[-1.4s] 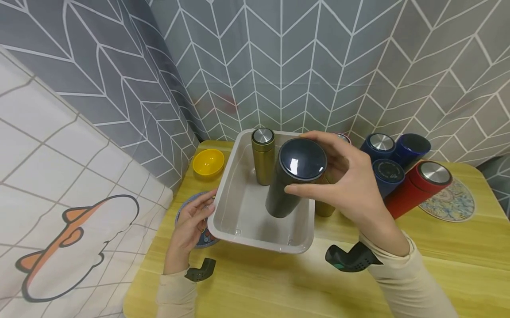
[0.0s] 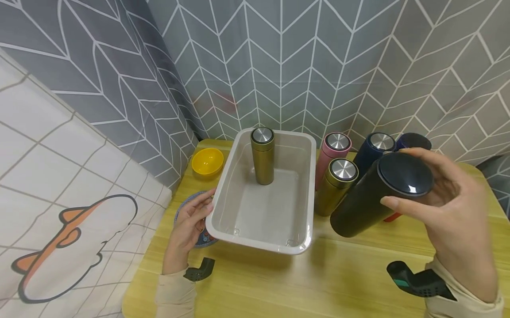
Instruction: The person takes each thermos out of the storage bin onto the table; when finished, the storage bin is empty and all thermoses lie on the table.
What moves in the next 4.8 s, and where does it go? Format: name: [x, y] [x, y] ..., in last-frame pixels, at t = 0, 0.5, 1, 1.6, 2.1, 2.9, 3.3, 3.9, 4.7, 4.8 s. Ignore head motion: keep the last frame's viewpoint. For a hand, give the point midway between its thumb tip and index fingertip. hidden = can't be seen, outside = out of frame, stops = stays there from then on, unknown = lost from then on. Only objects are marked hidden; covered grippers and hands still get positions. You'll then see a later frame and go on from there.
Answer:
black thermos: [375, 195] [389, 210] [391, 216] [388, 218] stops
right hand: [394, 179] [402, 191] [398, 203] [401, 205] [398, 205] [402, 204] [413, 203] [371, 196] [289, 161] [284, 157]

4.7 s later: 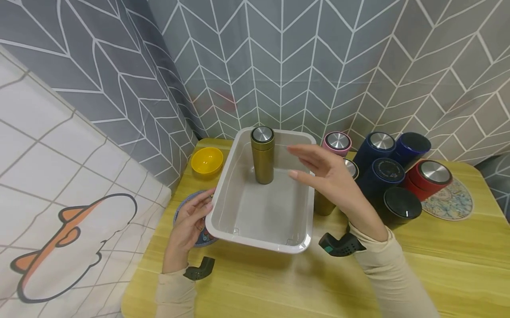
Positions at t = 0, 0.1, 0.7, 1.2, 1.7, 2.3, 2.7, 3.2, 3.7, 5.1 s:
gold thermos with silver lid: [263, 155] [263, 155] [263, 155] [263, 155] [264, 156] [265, 158] [266, 162] [268, 160] [273, 163] [404, 234]
right hand: [289, 161] [284, 156] [274, 138] [266, 136] [257, 136] [258, 139] [257, 142] [262, 140] [273, 141] [439, 227]

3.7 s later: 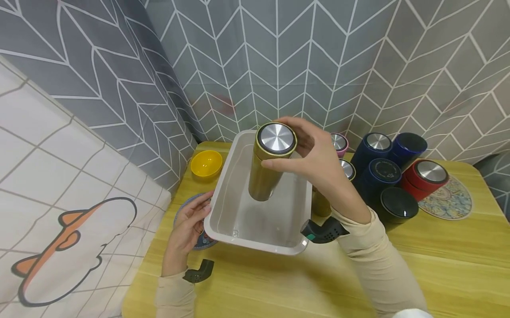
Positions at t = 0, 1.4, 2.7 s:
gold thermos with silver lid: [269, 164] [399, 234] hidden
right hand: [269, 143] [433, 226] unknown

